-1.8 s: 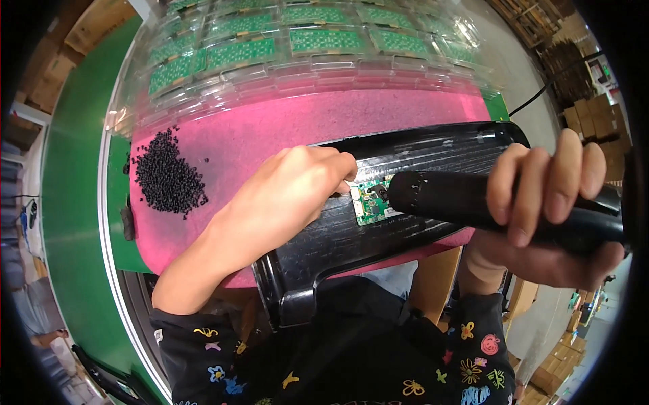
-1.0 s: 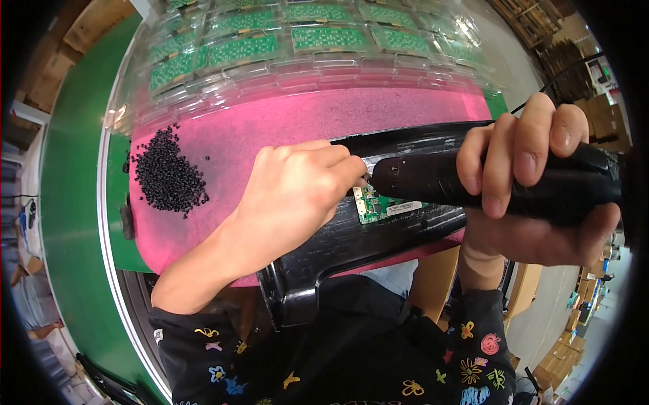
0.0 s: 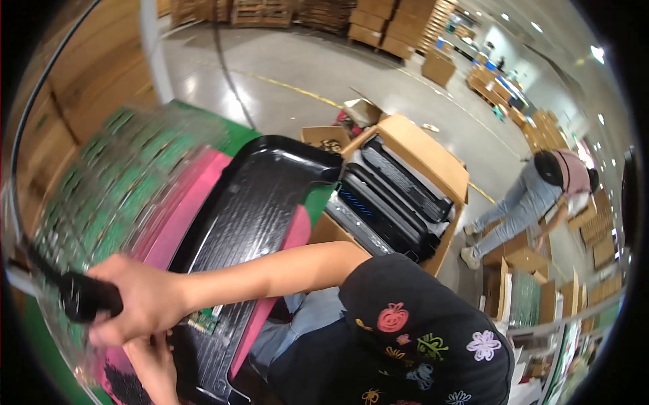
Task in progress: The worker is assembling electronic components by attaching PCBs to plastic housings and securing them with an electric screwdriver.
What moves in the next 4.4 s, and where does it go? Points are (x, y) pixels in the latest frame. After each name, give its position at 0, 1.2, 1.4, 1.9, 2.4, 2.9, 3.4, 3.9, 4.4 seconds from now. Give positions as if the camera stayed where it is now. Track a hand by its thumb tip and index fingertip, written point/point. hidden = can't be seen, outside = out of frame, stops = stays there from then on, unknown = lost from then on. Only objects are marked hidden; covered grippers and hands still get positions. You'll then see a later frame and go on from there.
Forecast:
black electric screwdriver: (107, 302) (170, 272) (187, 285) (215, 266) (217, 245) (216, 252) (212, 250) (191, 270) (215, 265)
black plastic housing: (235, 243) (235, 243) (235, 243) (235, 243) (206, 317) (210, 316) (217, 313) stops
left hand: (154, 323)/(154, 322) (187, 329)/(182, 323) (190, 327)/(182, 321) (189, 332)/(176, 321) (166, 354)/(164, 348) (160, 352)/(157, 346) (147, 332)/(144, 317) (126, 316)/(113, 296) (201, 334)/(180, 312)
right hand: (105, 342)/(98, 315) (227, 253)/(150, 250) (235, 251)/(160, 241) (254, 245)/(193, 211) (234, 184)/(190, 193) (246, 237)/(205, 196) (249, 242)/(200, 199) (211, 274)/(177, 228) (273, 230)/(194, 194)

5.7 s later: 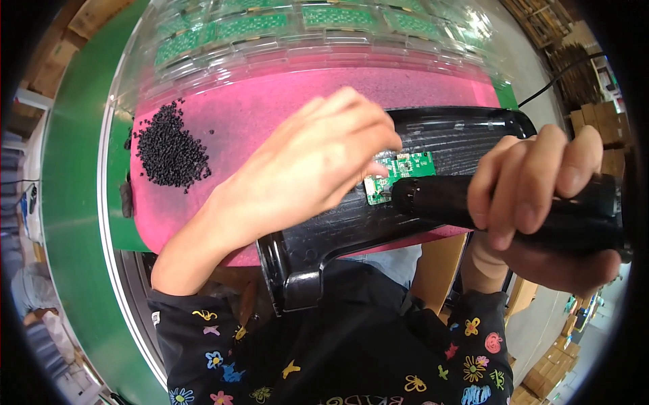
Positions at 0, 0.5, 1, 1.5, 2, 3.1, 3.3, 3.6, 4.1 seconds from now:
black electric screwdriver: (507, 206) (491, 204) (485, 205) (473, 71) hidden (468, 71) stops
black plastic housing: (390, 208) (374, 198) (362, 203) (396, 196) (359, 60) (62, 217) (44, 288) stops
green circuit board: (399, 172) (399, 172) (399, 172) (400, 180) (248, 164) (67, 215) (49, 287) stops
black plastic housing: hidden hidden hidden hidden hidden hidden (465, 275) (534, 272) (482, 219)
left hand: (370, 168)/(387, 143) (341, 129)/(362, 114) (341, 132)/(365, 102) (333, 148)/(341, 113) (110, 177)/(102, 151) (70, 221)/(61, 216) (124, 193)/(113, 173) (414, 307)/(452, 279) (375, 212)/(388, 170)
right hand: (599, 290)/(580, 181) (575, 311)/(543, 172) (561, 328)/(514, 168) (542, 101)/(528, 86) (563, 237)/(577, 242) (459, 238)/(449, 249) (483, 255)/(477, 266) (547, 272)/(542, 266) (498, 257)/(511, 214)

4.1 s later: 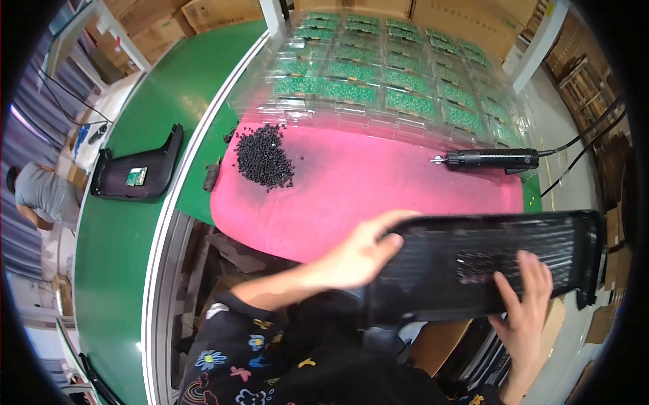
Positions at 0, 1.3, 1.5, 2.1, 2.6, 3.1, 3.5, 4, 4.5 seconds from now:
black plastic housing: (482, 265) (428, 242) (427, 245) (427, 246) (425, 247) (423, 257) (414, 257) stops
green circuit board: hidden hidden hidden hidden (321, 40) (372, 11) (479, 139) (487, 167) (457, 181)
left hand: (404, 245)/(421, 219) (308, 50)/(311, 39) (306, 49)/(310, 34) (307, 48)/(313, 35) (311, 46)/(315, 28) (352, 33)/(356, 5) (440, 172)/(475, 119) (412, 200)/(460, 122) (407, 197)/(434, 139)
right hand: (494, 320)/(511, 278) (471, 272)/(468, 251) (470, 274)/(466, 251) (467, 274)/(467, 252) (458, 270)/(464, 250) (449, 290)/(463, 279) (485, 198)/(508, 137) (497, 204)/(527, 168) (470, 221)/(497, 174)

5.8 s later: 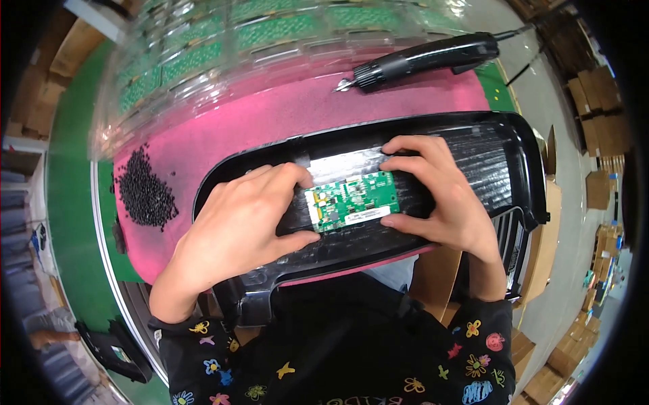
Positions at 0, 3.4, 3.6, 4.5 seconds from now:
black electric screwdriver: (426, 59) hidden hidden (534, 233)
green circuit board: (352, 201) hidden hidden (367, 211)

